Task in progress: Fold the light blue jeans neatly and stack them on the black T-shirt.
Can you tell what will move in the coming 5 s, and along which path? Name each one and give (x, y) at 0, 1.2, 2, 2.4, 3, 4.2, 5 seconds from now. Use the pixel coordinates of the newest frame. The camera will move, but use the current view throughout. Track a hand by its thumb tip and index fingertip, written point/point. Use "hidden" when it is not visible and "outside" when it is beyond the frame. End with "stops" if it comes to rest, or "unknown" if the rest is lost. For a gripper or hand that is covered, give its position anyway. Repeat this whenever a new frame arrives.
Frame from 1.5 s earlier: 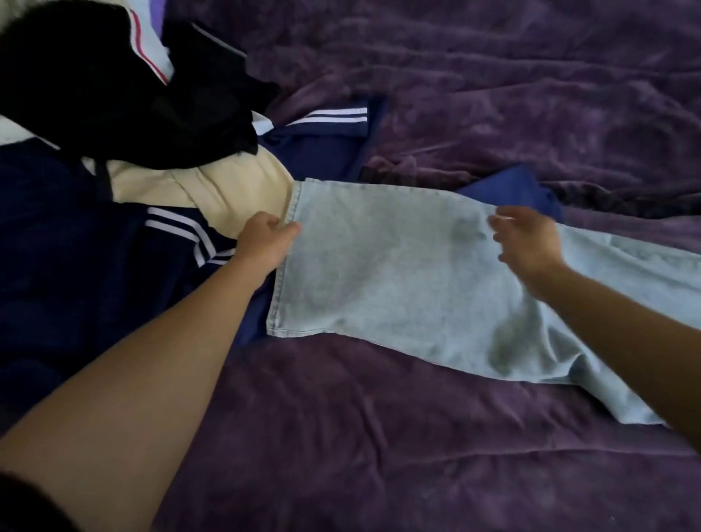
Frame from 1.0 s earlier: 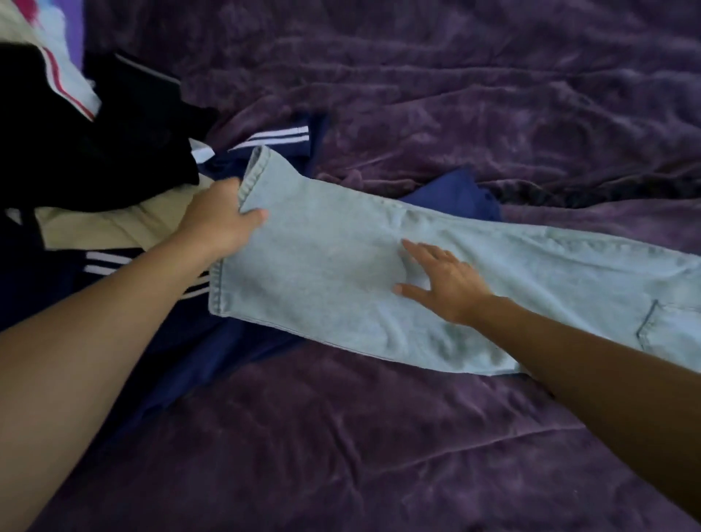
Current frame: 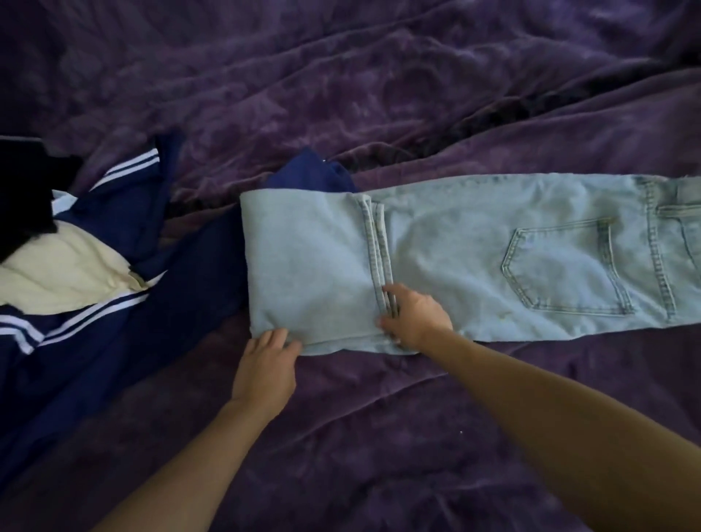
light blue jeans: (460, 263) (405, 259) (367, 260) (287, 266) (304, 277) (515, 301) outside
left hand: (284, 362)/(297, 350) (365, 327)/(358, 312) (383, 346)/(383, 321) (200, 362)/(202, 352) (286, 337)/(281, 300) (481, 289)/(456, 232) outside
right hand: (378, 317)/(380, 287) (409, 292)/(408, 253) (446, 239)/(477, 211) (257, 289)/(256, 267) (273, 243)/(277, 205) (530, 309)/(565, 265) outside

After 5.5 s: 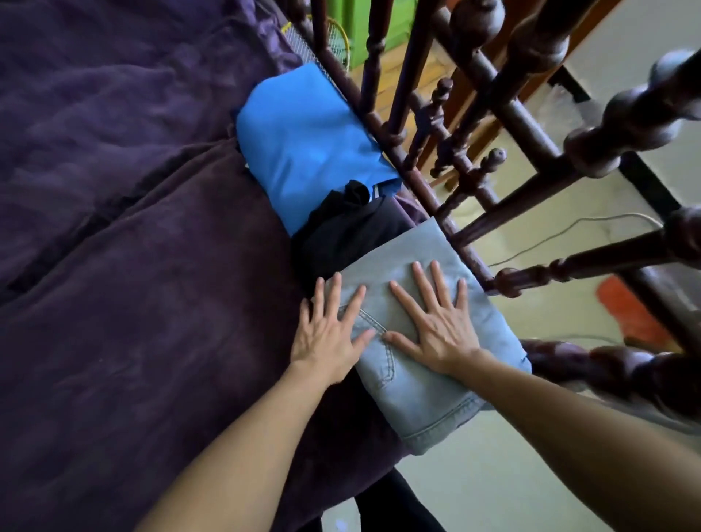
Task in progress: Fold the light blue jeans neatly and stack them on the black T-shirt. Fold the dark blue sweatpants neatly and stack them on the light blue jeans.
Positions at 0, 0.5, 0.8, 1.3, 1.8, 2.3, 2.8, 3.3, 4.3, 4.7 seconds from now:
light blue jeans: (429, 335) (354, 375) stops
left hand: (372, 327)/(359, 282) (242, 411)/(238, 390) outside outside outside outside outside outside unknown
right hand: (386, 331)/(395, 279) (319, 349)/(323, 320) (94, 506)/(115, 474) outside outside outside outside outside unknown

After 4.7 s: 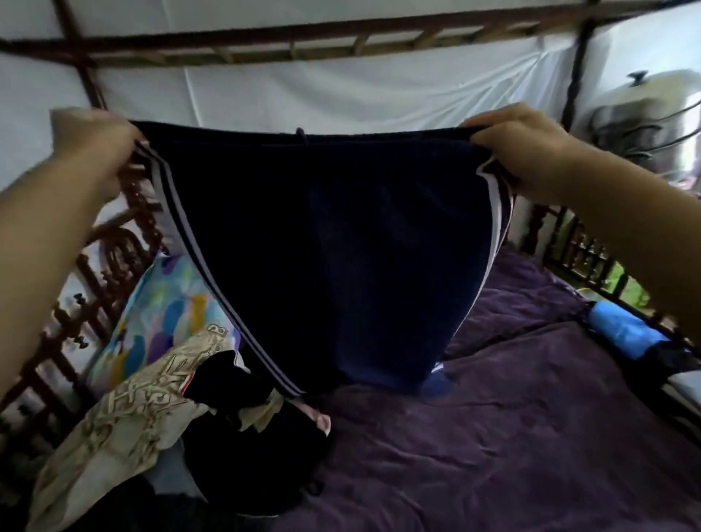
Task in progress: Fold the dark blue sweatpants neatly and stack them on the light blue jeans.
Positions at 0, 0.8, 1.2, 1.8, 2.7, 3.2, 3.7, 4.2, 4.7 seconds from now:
dark blue sweatpants with white stripes: (340, 263) (485, 390) (585, 401) (542, 405) (461, 416) (465, 391) (500, 413) (485, 397) (493, 426)
left hand: (152, 132)/(149, 119) (463, 264)/(475, 258) (579, 313)/(587, 305) (492, 374)/(482, 370) (336, 401)/(327, 390) (325, 350)/(323, 349) (408, 450)/(412, 438) (382, 418)/(381, 416) (427, 451)/(427, 447)
right hand: (474, 151)/(451, 151) (637, 370)/(613, 362) outside (614, 406)/(622, 413) (422, 390)/(417, 373) (429, 361)/(430, 361) (463, 460)/(458, 447) (471, 419)/(475, 418) (577, 464)/(567, 455)

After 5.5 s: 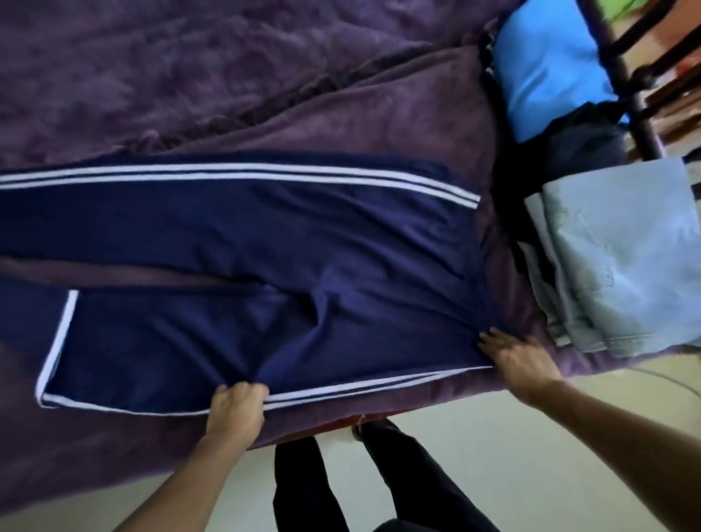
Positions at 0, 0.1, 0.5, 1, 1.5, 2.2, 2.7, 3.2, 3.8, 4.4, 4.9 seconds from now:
dark blue sweatpants with white stripes: (274, 285) (267, 285) (262, 231) (274, 230) (217, 229) (168, 210) (138, 203) (268, 216) (283, 230) (244, 202) (233, 213)
left hand: (249, 404)/(264, 402) (238, 400)/(251, 399) (192, 192)/(201, 191) (238, 273)/(235, 257) (55, 341)/(59, 321) outside outside (198, 275)/(215, 246) (297, 270)/(302, 238) (223, 248)/(229, 238) (245, 236)/(248, 210)
right hand: (498, 355)/(474, 338) (494, 351)/(477, 341) (471, 192)/(476, 183) (408, 234)/(410, 205) (183, 230)/(195, 232) (106, 226)/(120, 192) (127, 227)/(145, 199) (246, 270)/(258, 253) (440, 231)/(458, 232) (285, 176)/(318, 156) (307, 198)/(320, 177)

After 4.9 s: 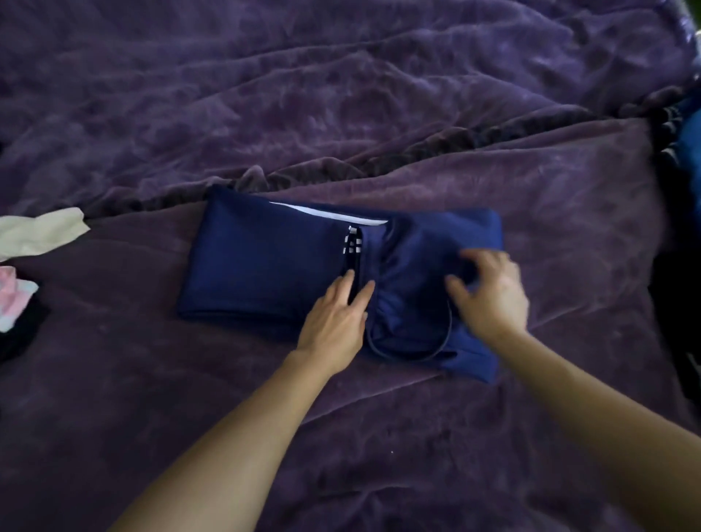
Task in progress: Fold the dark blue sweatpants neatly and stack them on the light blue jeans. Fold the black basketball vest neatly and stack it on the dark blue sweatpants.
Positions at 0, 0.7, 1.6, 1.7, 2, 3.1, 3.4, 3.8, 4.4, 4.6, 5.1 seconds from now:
dark blue sweatpants with white stripes: (350, 280) (277, 265) (252, 263) (255, 259) (268, 251) outside outside outside outside outside outside
left hand: (361, 309)/(367, 276) (237, 301)/(243, 284) (229, 333)/(228, 281) (216, 350)/(225, 287) (201, 311)/(226, 277) outside outside outside outside outside outside
right hand: (448, 277)/(464, 252) (312, 233)/(348, 203) (266, 279)/(279, 241) (258, 320)/(269, 266) (295, 321)/(294, 276) outside outside outside outside outside outside

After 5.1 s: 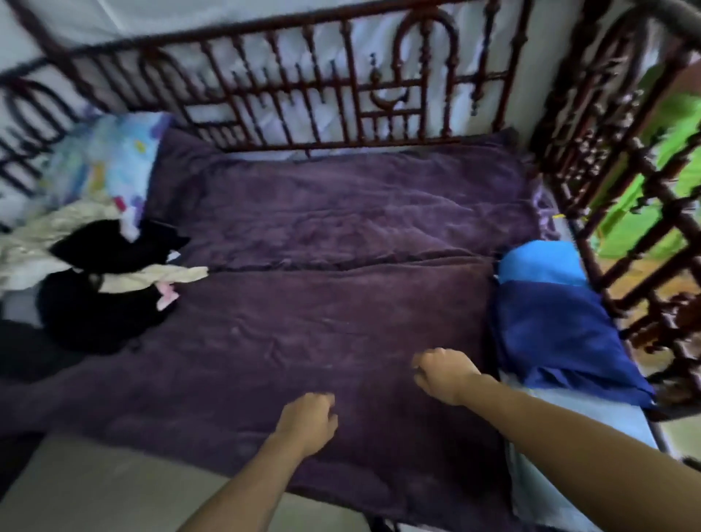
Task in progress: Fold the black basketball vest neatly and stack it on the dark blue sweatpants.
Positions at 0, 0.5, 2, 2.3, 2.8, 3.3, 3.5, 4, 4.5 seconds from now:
black basketball vest with red and white trim: (115, 246) (115, 246) (94, 238) (72, 229) outside outside outside outside (32, 274)
left hand: (336, 410)/(333, 403) (57, 471)/(64, 462) outside outside outside outside outside outside (24, 142)/(17, 145)
right hand: (414, 371)/(415, 365) (188, 372)/(191, 359) (54, 254)/(56, 249) (46, 260)/(45, 258) outside outside outside outside outside

